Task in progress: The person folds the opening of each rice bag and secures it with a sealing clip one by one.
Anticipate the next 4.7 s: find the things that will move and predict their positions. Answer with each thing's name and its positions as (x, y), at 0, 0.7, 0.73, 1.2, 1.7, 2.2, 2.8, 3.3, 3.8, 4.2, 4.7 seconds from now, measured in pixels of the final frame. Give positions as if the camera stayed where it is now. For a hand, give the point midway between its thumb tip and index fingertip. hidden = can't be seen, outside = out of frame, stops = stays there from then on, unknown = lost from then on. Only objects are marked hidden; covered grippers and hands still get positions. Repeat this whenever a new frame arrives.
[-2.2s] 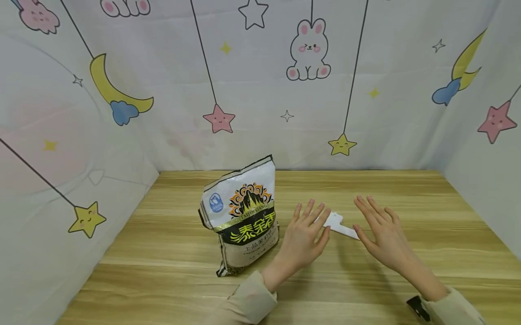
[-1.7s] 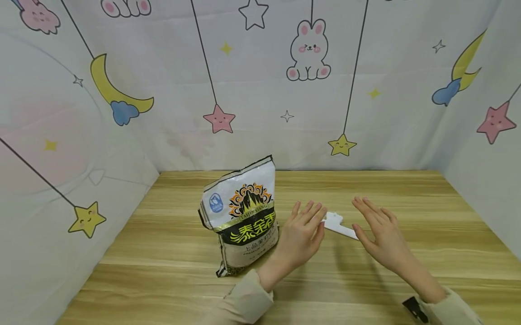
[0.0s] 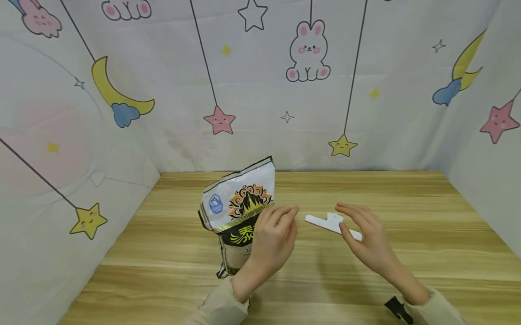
left hand: (291, 212) (273, 214) (272, 214) (256, 215) (243, 215) (228, 214) (204, 206) (200, 207) (199, 208) (197, 210) (202, 215)
right hand: (332, 215) (322, 216) (322, 216) (317, 213) (309, 210) (299, 210) (284, 201) (272, 196) (261, 193) (250, 191) (238, 185)

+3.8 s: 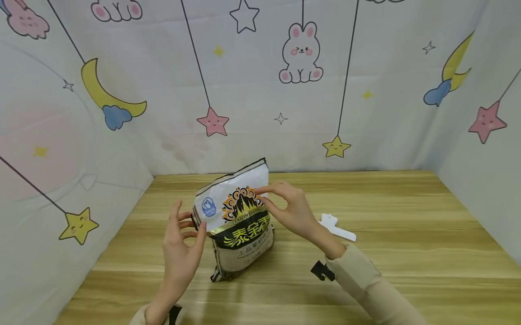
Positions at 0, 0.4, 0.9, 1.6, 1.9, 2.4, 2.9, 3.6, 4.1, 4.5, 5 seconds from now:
left hand: (192, 211) (190, 213) (195, 218) (198, 222) stops
right hand: (254, 195) (243, 193) (231, 187) (210, 186) (206, 186) (202, 188) (204, 187) (205, 190) stops

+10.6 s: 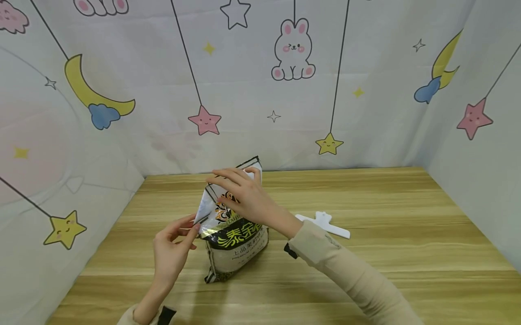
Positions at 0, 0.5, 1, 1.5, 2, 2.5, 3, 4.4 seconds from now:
right hand: (208, 190) (212, 190) (220, 193) (231, 197) (239, 201) (250, 201) (263, 204) (301, 207)

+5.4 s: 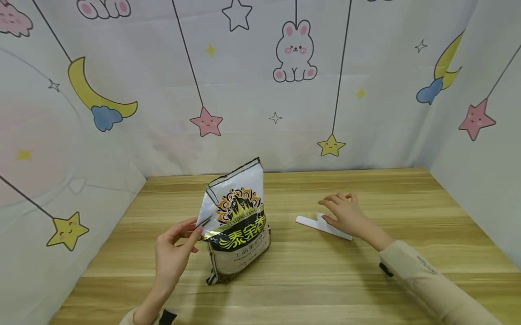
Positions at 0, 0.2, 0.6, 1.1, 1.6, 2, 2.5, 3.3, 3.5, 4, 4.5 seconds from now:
white sealing clip: (323, 225) (323, 225) (323, 225) (319, 224) (319, 224) (317, 225) (316, 225) (317, 225) (317, 225) (318, 223) (316, 217)
right hand: (315, 209) (314, 212) (313, 217) (314, 219) (315, 216) (314, 218) (313, 219) (312, 220) (313, 221) (313, 220) (313, 215)

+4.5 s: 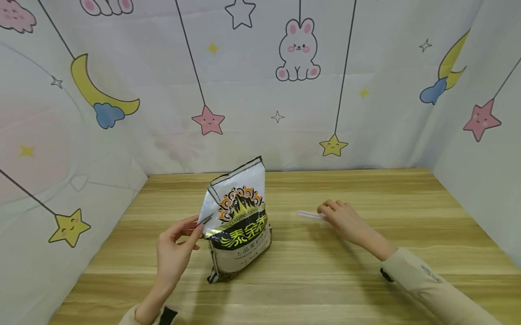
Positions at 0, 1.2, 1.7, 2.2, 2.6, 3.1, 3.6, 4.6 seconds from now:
white sealing clip: (319, 216) (319, 196) (314, 187) (304, 184) (296, 180) (289, 175) (279, 172) (262, 167)
right hand: (315, 214) (313, 194) (310, 186) (300, 180) (292, 177) (285, 170) (276, 168) (259, 160)

